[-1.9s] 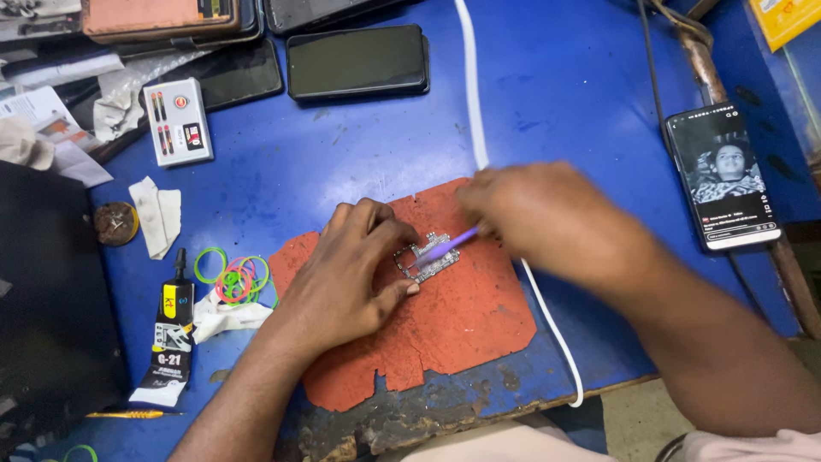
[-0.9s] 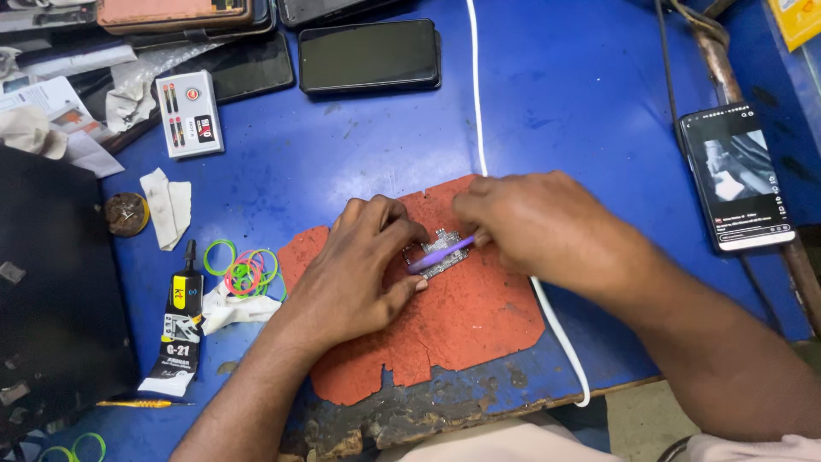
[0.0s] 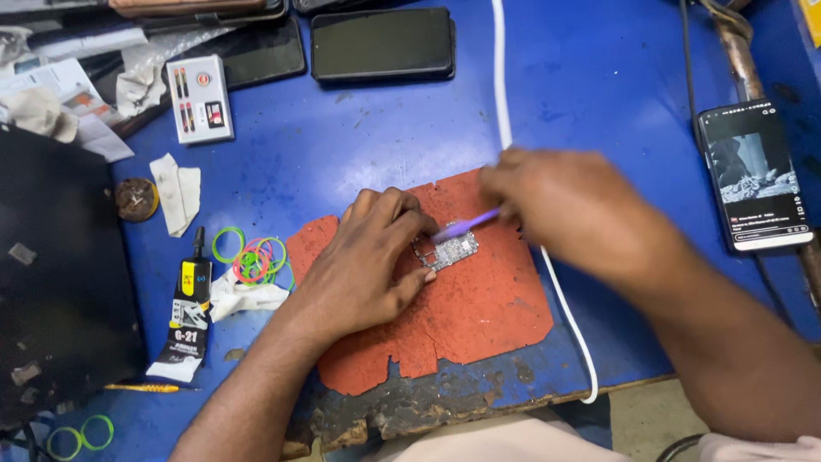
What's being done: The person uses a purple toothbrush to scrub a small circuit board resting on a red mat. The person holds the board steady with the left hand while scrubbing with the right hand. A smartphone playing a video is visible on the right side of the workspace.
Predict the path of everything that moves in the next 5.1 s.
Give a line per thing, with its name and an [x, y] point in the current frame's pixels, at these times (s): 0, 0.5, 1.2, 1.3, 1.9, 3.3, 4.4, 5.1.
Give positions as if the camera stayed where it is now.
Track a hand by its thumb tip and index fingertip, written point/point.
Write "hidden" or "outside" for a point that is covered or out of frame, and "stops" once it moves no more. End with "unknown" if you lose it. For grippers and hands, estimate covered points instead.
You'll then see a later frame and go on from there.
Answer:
purple toothbrush: [475, 222] [489, 219] [497, 215] [469, 237] [467, 233] [491, 220] [478, 255] [472, 243]
left hand: [426, 280]/[429, 230] [424, 280]/[430, 230] [423, 279]/[431, 228] [422, 278]/[430, 230] [422, 281]/[430, 229] [422, 278]/[432, 230] [424, 280]/[434, 232] [409, 278]/[432, 232]
right hand: [521, 209]/[501, 202] [525, 192]/[507, 191] [536, 195]/[532, 192] [519, 230]/[492, 216] [515, 215]/[495, 210] [535, 194]/[506, 191] [515, 232]/[486, 229] [511, 215]/[496, 218]

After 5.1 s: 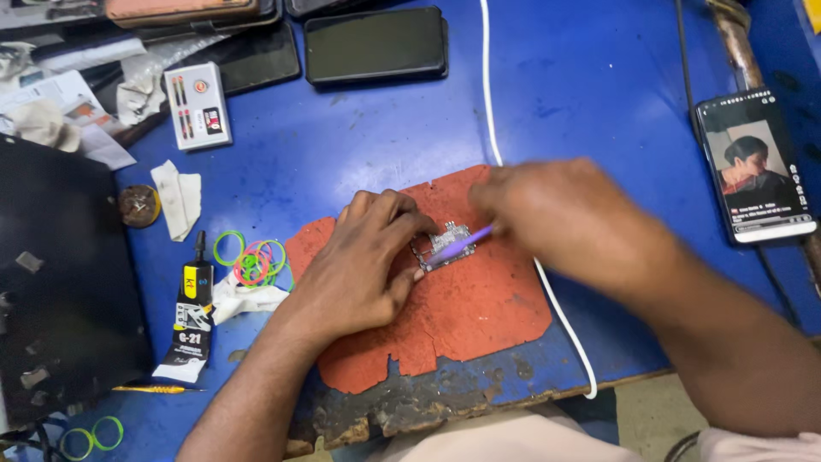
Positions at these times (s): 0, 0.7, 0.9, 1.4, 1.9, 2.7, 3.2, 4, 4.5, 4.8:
purple toothbrush: [470, 240] [478, 215] [450, 240] [488, 213] [455, 239] [489, 214] [459, 246] [491, 207] [478, 215] [468, 239]
small circuit board: [445, 246] [445, 245] [444, 252] [445, 247] [443, 250] [445, 249] [444, 247] [445, 248] [445, 265] [444, 265]
left hand: [408, 276]/[430, 229] [427, 280]/[428, 226] [428, 284]/[430, 232] [428, 279]/[430, 229] [428, 282]/[428, 233] [429, 279]/[428, 228] [427, 282]/[433, 231] [426, 280]/[427, 228] [410, 289]/[435, 239] [409, 282]/[427, 239]
right hand: [508, 212]/[493, 214] [521, 189]/[502, 187] [487, 223]/[472, 214] [533, 190]/[519, 189] [494, 220]/[475, 215] [531, 191]/[520, 187] [500, 231]/[473, 218] [527, 184]/[519, 173] [497, 212]/[492, 191] [490, 219]/[483, 220]

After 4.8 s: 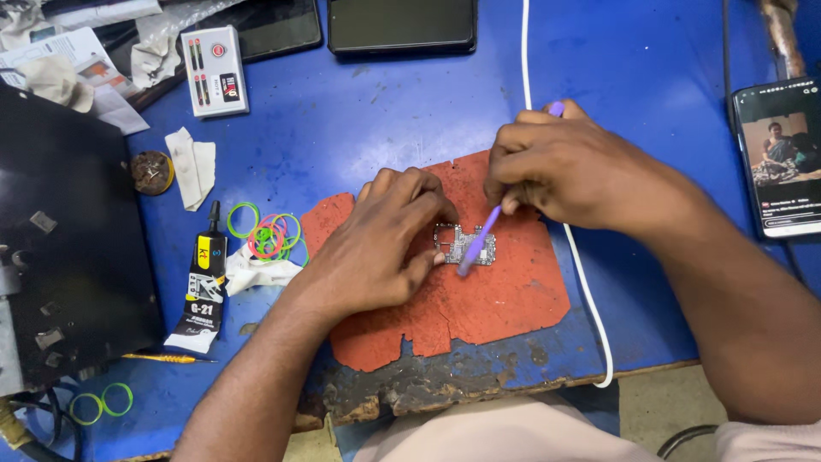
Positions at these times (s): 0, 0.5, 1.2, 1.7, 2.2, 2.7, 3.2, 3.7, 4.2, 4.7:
purple toothbrush: [490, 222] [481, 218] [486, 210] [477, 218] [487, 206] [509, 189] [505, 196] [500, 200] [489, 218] [481, 216]
left hand: [428, 262]/[449, 219] [429, 263]/[448, 222] [427, 265]/[450, 223] [426, 265]/[452, 225] [426, 264]/[452, 226] [432, 265]/[448, 227] [435, 223]/[444, 204] [462, 287]/[459, 217] [435, 270]/[474, 181] [406, 250]/[467, 178]
right hand: [513, 202]/[506, 202] [514, 196]/[502, 197] [513, 194]/[496, 192] [506, 198]/[499, 199] [515, 191]/[508, 188] [524, 172]/[525, 166] [524, 181]/[522, 171] [519, 188]/[520, 172] [515, 196]/[503, 191] [516, 193]/[502, 190]

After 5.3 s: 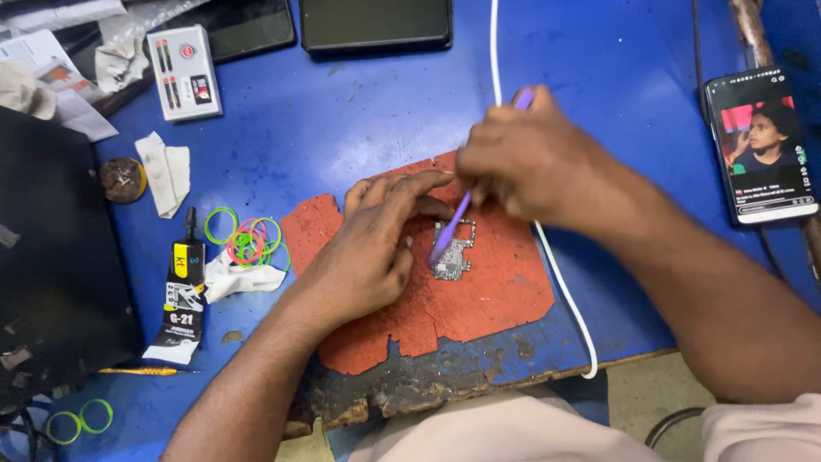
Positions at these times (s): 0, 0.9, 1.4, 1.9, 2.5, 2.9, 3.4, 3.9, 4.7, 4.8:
purple toothbrush: [459, 213] [461, 205] [468, 195] [454, 219] [463, 216] [464, 226] [475, 210] [467, 213] [452, 225] [458, 218]
left hand: [395, 251]/[446, 172] [392, 246]/[436, 158] [394, 245]/[436, 156] [395, 247]/[440, 158] [398, 248]/[445, 162] [399, 250]/[444, 164] [398, 248]/[447, 167] [400, 247]/[444, 162] stops
right hand: [485, 191]/[483, 187] [485, 185]/[476, 175] [489, 170]/[482, 166] [478, 195]/[472, 194] [498, 190]/[481, 189] [492, 196]/[473, 202] [505, 181]/[492, 184] [499, 190]/[482, 187] [476, 200]/[471, 193] [477, 194]/[474, 184]

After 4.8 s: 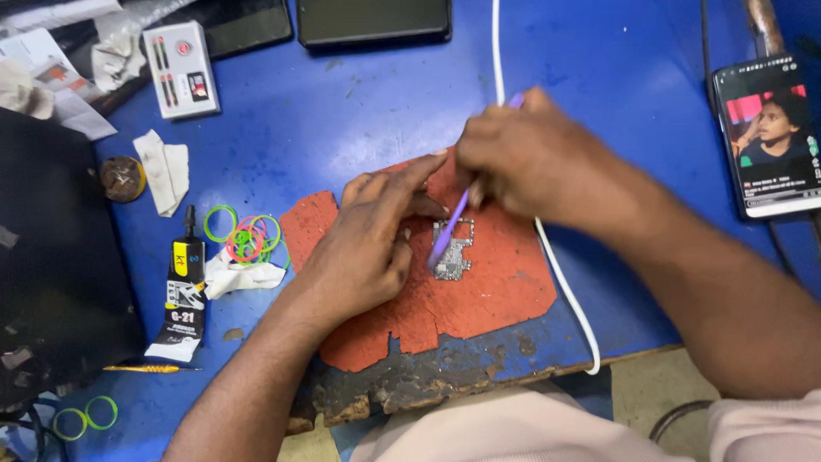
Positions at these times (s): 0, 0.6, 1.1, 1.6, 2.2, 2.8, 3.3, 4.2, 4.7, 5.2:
purple toothbrush: [457, 214] [457, 217] [466, 209] [475, 200] [472, 215] [467, 226] [458, 213] [456, 205] [459, 207] [454, 228]
right hand: [476, 189]/[473, 180] [482, 195]/[477, 188] [497, 188]/[480, 180] [493, 181]/[484, 166] [504, 188]/[483, 185] [501, 201]/[474, 202] [491, 191]/[477, 183] [483, 173]/[469, 176] [497, 181]/[479, 181] [487, 199]/[464, 199]

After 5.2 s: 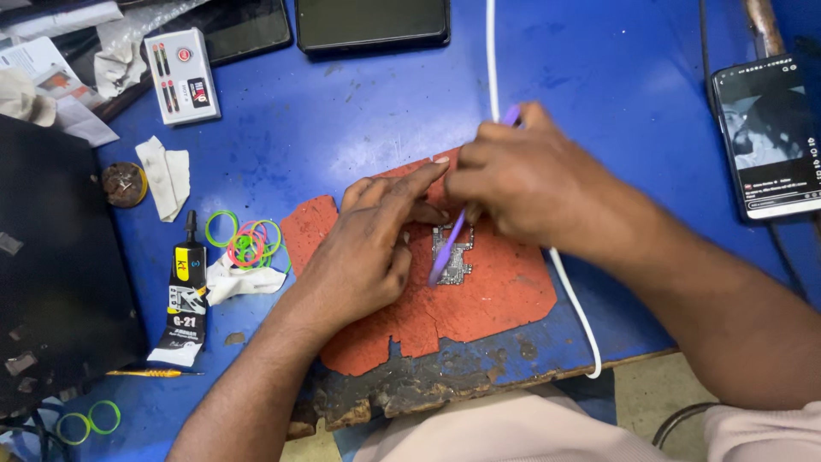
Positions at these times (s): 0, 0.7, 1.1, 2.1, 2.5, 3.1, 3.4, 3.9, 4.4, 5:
purple toothbrush: [455, 231] [461, 236] [480, 207] [493, 191] [476, 208] [480, 200] [480, 198] [477, 215] [466, 226] [459, 241]
left hand: [393, 249]/[441, 158] [393, 248]/[443, 160] [394, 250]/[443, 162] [397, 245]/[443, 163] [396, 245]/[445, 163] [396, 249]/[446, 165] [394, 248]/[443, 165] [395, 249]/[444, 163] [418, 264]/[448, 166] [414, 258]/[445, 177]
right hand: [488, 202]/[466, 202] [496, 205]/[479, 198] [495, 185]/[491, 174] [512, 167]/[502, 159] [504, 187]/[494, 183] [500, 180]/[490, 172] [502, 180]/[491, 169] [506, 192]/[484, 188] [497, 199]/[477, 201] [478, 212]/[468, 213]

